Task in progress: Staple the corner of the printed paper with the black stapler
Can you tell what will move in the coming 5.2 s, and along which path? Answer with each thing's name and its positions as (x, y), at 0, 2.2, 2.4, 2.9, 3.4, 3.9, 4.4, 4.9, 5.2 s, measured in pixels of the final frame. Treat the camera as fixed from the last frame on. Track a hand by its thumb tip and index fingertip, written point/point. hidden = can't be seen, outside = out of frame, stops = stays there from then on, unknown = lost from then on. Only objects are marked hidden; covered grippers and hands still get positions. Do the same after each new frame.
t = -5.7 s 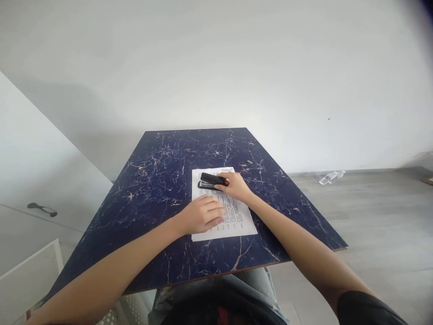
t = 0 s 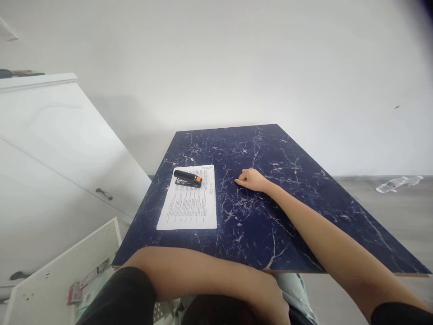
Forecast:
black stapler: (187, 179) (223, 165) (247, 161) (272, 180) (270, 184) (266, 184) (263, 181) stops
printed paper sheets: (189, 196) (227, 183) stops
left hand: outside/(265, 323) outside (302, 262)/(288, 263) (248, 203)/(245, 195) (247, 202)/(245, 197) (246, 199)/(246, 196) (254, 210)/(258, 201) (255, 209)/(257, 197) (255, 209)/(257, 196)
right hand: (236, 180)/(249, 184) (225, 167)/(222, 162) (243, 163)/(241, 157) (274, 183)/(268, 179) (273, 186)/(268, 185) (267, 188)/(260, 186) (265, 184)/(258, 182) stops

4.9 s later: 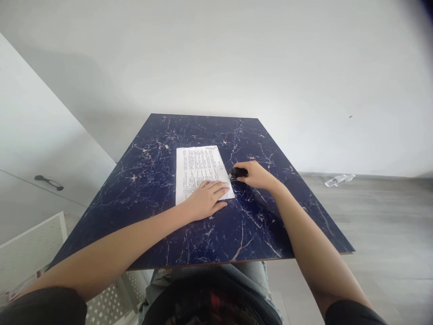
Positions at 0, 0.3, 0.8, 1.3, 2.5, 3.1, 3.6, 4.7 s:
black stapler: (239, 174) (239, 174) (237, 173) (237, 173) (240, 175) (240, 173) (248, 170) (215, 171)
printed paper sheets: (202, 173) (202, 173) (202, 173) (202, 173) (202, 173) (202, 173) (202, 173) (216, 182)
left hand: (227, 203)/(231, 191) (227, 202)/(230, 190) (228, 203)/(231, 189) (228, 202)/(230, 189) (226, 201)/(229, 189) (225, 202)/(228, 189) (224, 201)/(225, 192) (232, 219)/(239, 208)
right hand: (240, 178)/(234, 176) (239, 178)/(234, 176) (233, 161)/(228, 169) (231, 165)/(231, 173) (228, 168)/(232, 171) (236, 160)/(238, 172) (246, 174)/(252, 173) (215, 174)/(220, 173)

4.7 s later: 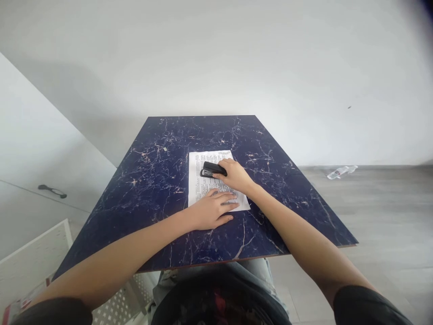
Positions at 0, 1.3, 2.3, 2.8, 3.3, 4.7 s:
black stapler: (214, 171) (216, 171) (216, 172) (209, 170) (223, 156) (209, 171)
left hand: (233, 218)/(239, 206) (180, 158)/(188, 158) (180, 158)/(188, 158) (179, 157)/(195, 160) (180, 159)/(181, 173) (212, 182)/(209, 178)
right hand: (215, 174)/(219, 172) (228, 165)/(222, 168) (220, 176)/(221, 172) (222, 178)/(212, 174) (225, 164)/(226, 159) (214, 186)/(205, 182)

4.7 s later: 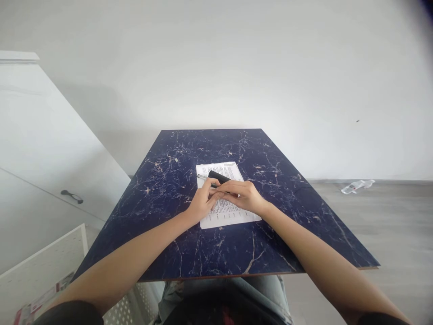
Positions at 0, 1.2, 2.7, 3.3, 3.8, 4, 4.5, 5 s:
small strip of staples: hidden (176, 160) (192, 167) (190, 168) (194, 172) (197, 171) (202, 173) (203, 174)
left hand: (222, 193)/(219, 188) (179, 169)/(180, 162) (191, 169)/(193, 168) (194, 169)/(194, 168) (199, 174)/(199, 170) (200, 174)/(200, 170) (202, 174)/(205, 173) (203, 177)/(206, 176)
right hand: (224, 197)/(216, 192) (266, 167)/(266, 162) (265, 169)/(264, 165) (269, 169)/(263, 166) (268, 170)/(263, 167) (268, 170)/(263, 167) (262, 162)/(260, 161) (223, 188)/(223, 184)

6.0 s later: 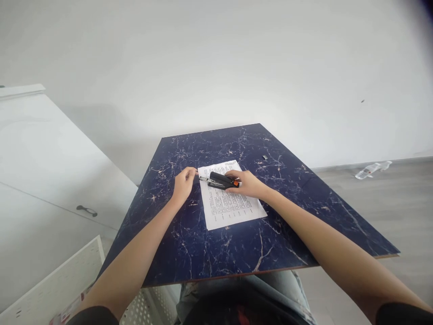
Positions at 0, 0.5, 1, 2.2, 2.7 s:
black stapler: (224, 181) (225, 183) (224, 182) (234, 185) (268, 189)
printed paper sheets: (229, 194) (229, 194) (229, 194) (243, 198) (277, 204)
left hand: (196, 171)/(199, 173) (203, 177)/(204, 176) (207, 178)/(211, 175) (201, 180)/(203, 175) (204, 179)/(203, 178)
right hand: (227, 191)/(224, 179) (236, 195)/(228, 179) (236, 194)/(227, 180) (238, 192)/(238, 187) (276, 201)/(270, 192)

